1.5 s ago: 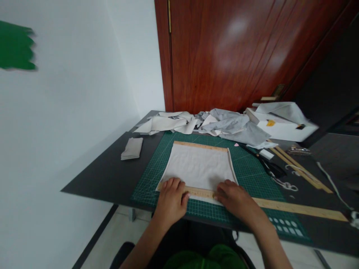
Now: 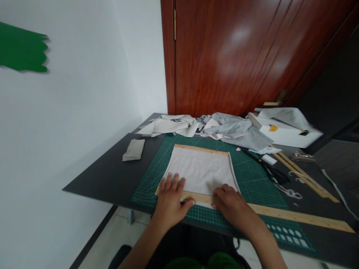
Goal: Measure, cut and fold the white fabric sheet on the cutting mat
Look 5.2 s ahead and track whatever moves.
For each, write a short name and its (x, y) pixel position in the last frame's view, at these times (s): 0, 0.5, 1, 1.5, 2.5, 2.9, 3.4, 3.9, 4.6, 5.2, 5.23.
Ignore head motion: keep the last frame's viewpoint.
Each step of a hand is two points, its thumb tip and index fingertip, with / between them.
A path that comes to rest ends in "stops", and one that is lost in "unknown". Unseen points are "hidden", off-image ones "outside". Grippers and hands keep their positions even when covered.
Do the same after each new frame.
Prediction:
long wooden ruler: (208, 200) (221, 203) (217, 205) (231, 207) (231, 208) (224, 209) (225, 212) (227, 213) (222, 209) stops
left hand: (193, 201)/(185, 181) (192, 198)/(192, 190) (195, 205)/(193, 202) (193, 200)/(192, 198) (195, 203)/(196, 200) (196, 205)/(196, 202) (200, 211)/(196, 207) (200, 210)/(195, 206) (192, 202)/(196, 204) stops
right hand: (218, 203)/(214, 199) (232, 201)/(228, 201) (230, 206)/(226, 206) (242, 207)/(237, 206) (242, 210)/(237, 210) (235, 212)/(234, 214) (236, 215)/(235, 215) (236, 214)/(236, 214) (231, 212)/(231, 213) stops

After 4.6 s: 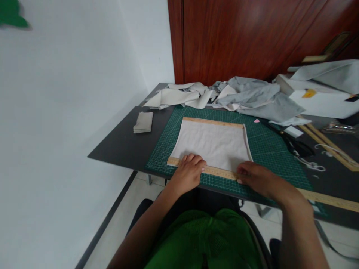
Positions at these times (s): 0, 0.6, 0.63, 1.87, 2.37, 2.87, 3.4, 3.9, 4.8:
long wooden ruler: (231, 176) (231, 176) (231, 176) (241, 177) (242, 177) (240, 178) (237, 179) (236, 179) (242, 179)
left hand: (201, 169)/(205, 171) (202, 169)/(204, 171) (202, 170)/(204, 171) (207, 171)/(205, 170) (207, 170)/(205, 169) (208, 172)/(205, 171) (209, 175)/(205, 172) (209, 175)/(205, 171) (182, 153)/(184, 149)
right hand: (240, 179)/(239, 179) (241, 180)/(240, 180) (241, 180)/(240, 181) (252, 177)/(247, 176) (254, 178)/(249, 178) (251, 178)/(248, 180) (246, 178)/(248, 183) unknown

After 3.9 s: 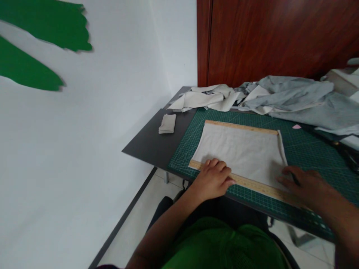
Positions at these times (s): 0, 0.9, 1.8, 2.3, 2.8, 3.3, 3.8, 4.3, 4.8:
long wooden ruler: (269, 191) (276, 193) (258, 187) (249, 185) (249, 185) (249, 185) (265, 185) (278, 190) (278, 190)
left hand: (235, 182)/(229, 177) (205, 155)/(206, 151) (236, 181)/(234, 171) (237, 184)/(231, 180) (230, 172)/(216, 156) (229, 173)/(216, 155) (227, 168)/(218, 152) stops

